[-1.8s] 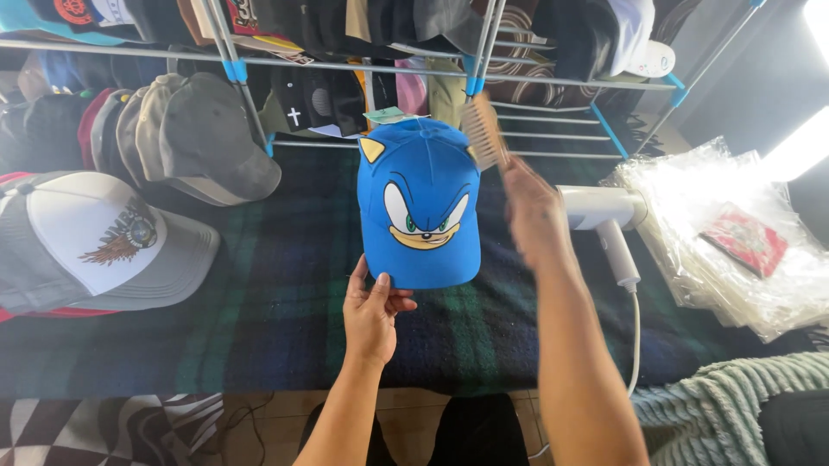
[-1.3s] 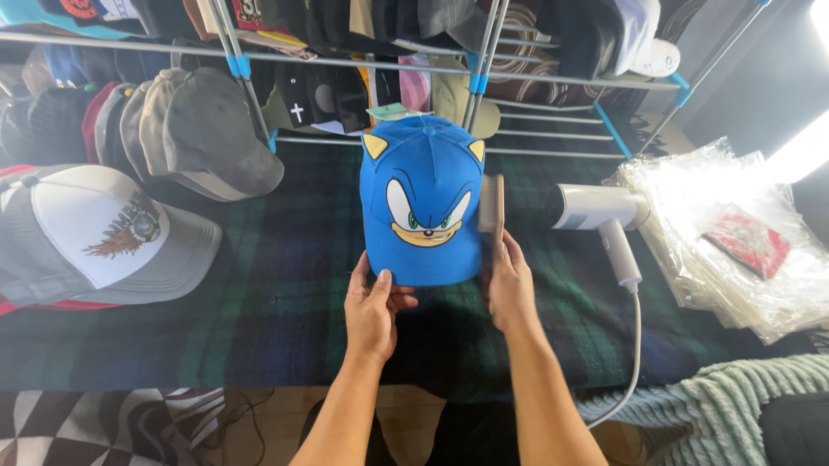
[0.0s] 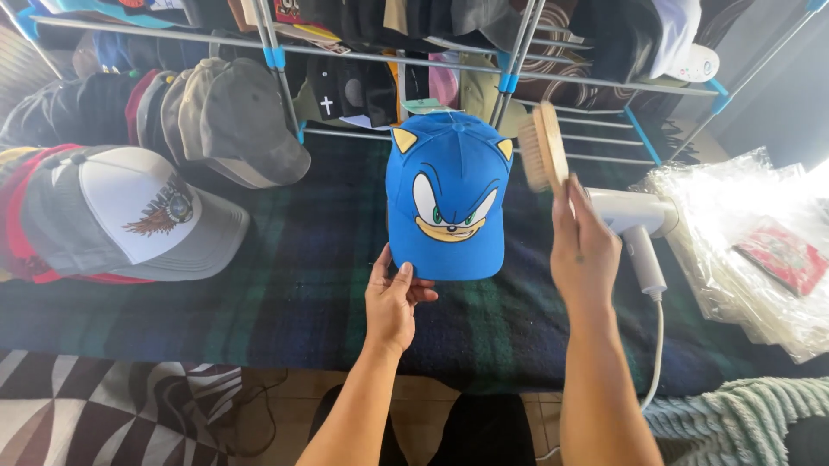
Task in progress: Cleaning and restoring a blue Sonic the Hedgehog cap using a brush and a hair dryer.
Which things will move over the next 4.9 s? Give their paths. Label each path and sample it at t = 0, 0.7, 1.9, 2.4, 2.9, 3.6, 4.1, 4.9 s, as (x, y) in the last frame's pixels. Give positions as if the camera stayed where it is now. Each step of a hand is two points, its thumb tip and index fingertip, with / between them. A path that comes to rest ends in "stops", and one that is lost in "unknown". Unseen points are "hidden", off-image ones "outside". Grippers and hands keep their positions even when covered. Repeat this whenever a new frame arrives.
wooden bristle brush: (547, 153) (401, 200) (439, 255) (589, 177) (577, 146) (376, 140) (436, 175) (428, 126)
left hand: (405, 265)/(388, 244) (401, 266)/(393, 244) (403, 270)/(397, 258) (403, 269)/(398, 253) (394, 268)/(380, 256) (371, 152)/(361, 151) (417, 210)/(408, 166) (400, 177)/(389, 130)
right hand: (562, 203)/(568, 179) (445, 229)/(424, 208) (489, 266)/(486, 251) (614, 221)/(618, 202) (575, 197)/(584, 186) (508, 198)/(513, 182) (479, 203)/(498, 178) (489, 206)/(500, 178)

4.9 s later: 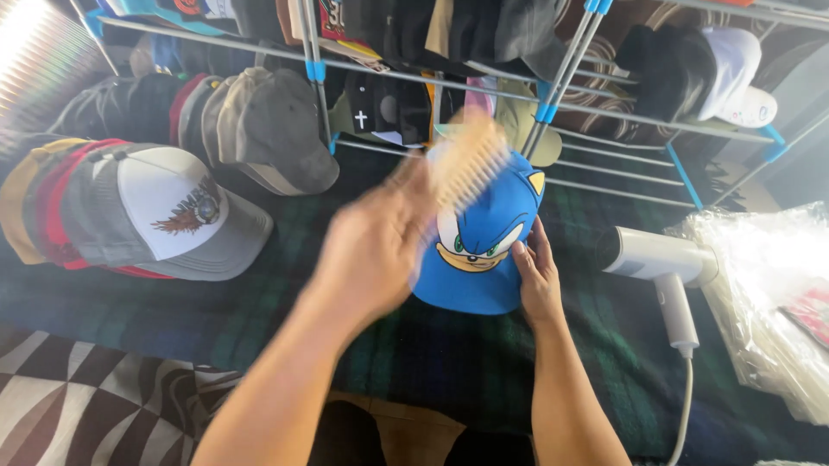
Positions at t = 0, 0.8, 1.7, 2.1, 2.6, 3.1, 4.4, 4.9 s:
wooden bristle brush: (464, 163) (421, 155) (438, 142) (403, 180) (482, 143) (401, 207) (405, 228) (432, 247)
left hand: (429, 213)/(424, 163) (418, 179)/(404, 159) (427, 158)/(425, 146) (401, 204)/(390, 186) (466, 160)/(458, 132) (395, 248)/(377, 214) (404, 255)/(385, 236) (453, 301)/(431, 268)
right hand: (518, 245)/(532, 216) (518, 243)/(538, 217) (520, 245)/(540, 219) (521, 244)/(541, 219) (517, 244)/(539, 217) (520, 245)/(540, 221) (525, 253)/(558, 233) (463, 314)/(467, 261)

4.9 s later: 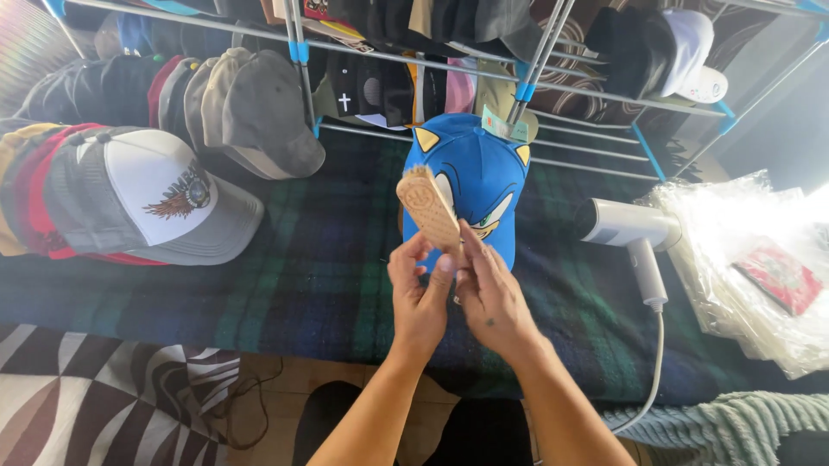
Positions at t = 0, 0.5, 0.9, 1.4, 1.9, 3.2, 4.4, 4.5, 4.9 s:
wooden bristle brush: (430, 212) (419, 239) (400, 247) (478, 215) (529, 195) (521, 123) (560, 225) (552, 231) (558, 280)
left hand: (452, 261)/(429, 233) (407, 259)/(411, 242) (414, 268)/(408, 245) stops
right hand: (462, 273)/(464, 223) (435, 268)/(453, 264) (438, 257)/(434, 247) (501, 246)/(496, 225) (535, 228)/(537, 208) (545, 135)/(532, 129) (556, 245)/(561, 241) (547, 251)/(568, 237) (542, 212)/(538, 211)

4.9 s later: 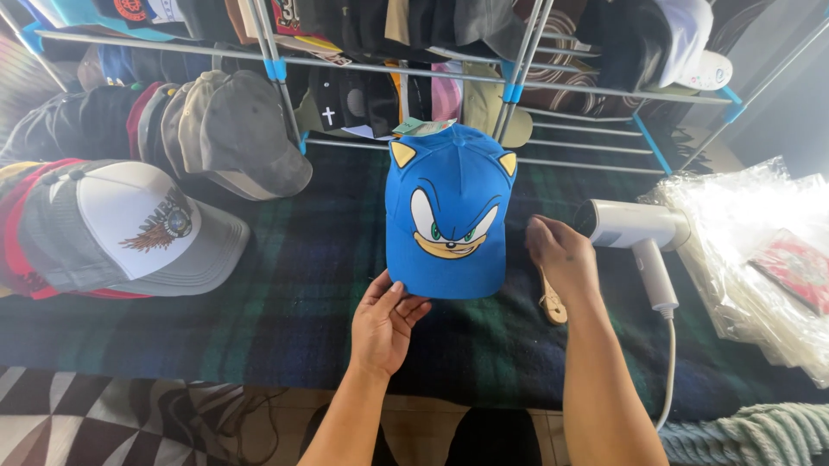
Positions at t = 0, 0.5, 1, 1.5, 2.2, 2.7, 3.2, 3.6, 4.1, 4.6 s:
blue Sonic the Hedgehog cap: (448, 210) (447, 204) (449, 198) (453, 163) (486, 352) (458, 171) (458, 156) (451, 170) (449, 167) (447, 175)
wooden bristle brush: (551, 295) (526, 216) stops
left hand: (398, 284)/(396, 269) (403, 272)/(397, 265) (374, 226)/(382, 224) (385, 175)/(380, 160) (466, 252)/(503, 262) (387, 170)/(371, 133) (395, 133)/(405, 114) (389, 159)/(401, 161) (432, 212)/(380, 175) (432, 238)/(383, 184)
right hand: (530, 222)/(528, 221) (497, 242)/(497, 225) (513, 210)/(502, 202) (511, 186)/(513, 160) (493, 287)/(474, 245) (532, 159)/(533, 148) (508, 148)/(498, 142) (507, 172)/(491, 172) (482, 214)/(519, 176) (448, 243)/(507, 180)

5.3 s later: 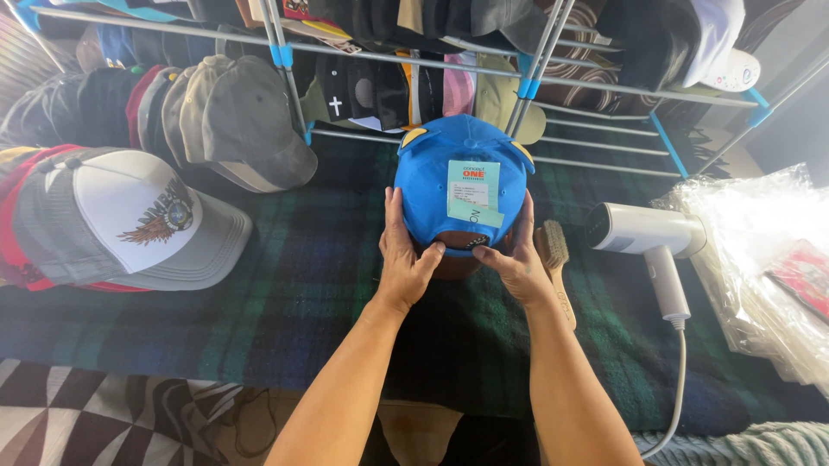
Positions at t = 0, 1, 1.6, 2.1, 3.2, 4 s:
wooden bristle brush: (553, 259) (543, 260) (574, 259) (483, 160) (511, 187) (514, 198)
left hand: (443, 250)/(398, 189) (441, 243)/(405, 201) (450, 159)/(452, 155) (433, 109)/(423, 88) (434, 252)/(402, 211) (434, 256)/(405, 215)
right hand: (459, 255)/(526, 184) (550, 309)/(569, 275) (585, 314)/(582, 278) (516, 216)/(515, 207) (547, 220)/(542, 199) (524, 251)/(530, 221)

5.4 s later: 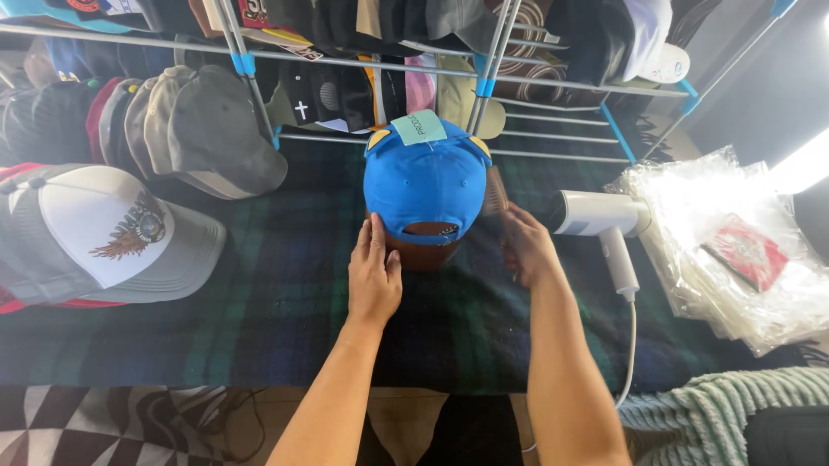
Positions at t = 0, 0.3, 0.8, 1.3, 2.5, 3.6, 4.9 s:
blue Sonic the Hedgehog cap: (426, 180) (425, 178) (426, 178) (425, 178) (393, 191) (426, 178) (426, 177)
wooden bristle brush: (496, 197) (491, 192) (512, 158) (500, 159) (410, 175) (356, 218) (404, 168)
left hand: (394, 251)/(375, 214) (391, 251)/(375, 214) (390, 254)/(377, 219) (386, 252)/(373, 216) (288, 218)/(298, 204) (369, 237)/(343, 224) (388, 202)/(386, 158)
right hand: (506, 210)/(506, 201) (497, 195)/(493, 188) (537, 178)/(532, 162) (518, 204)/(515, 179) (443, 215)/(435, 187) (495, 205)/(496, 201) (496, 186)/(461, 177)

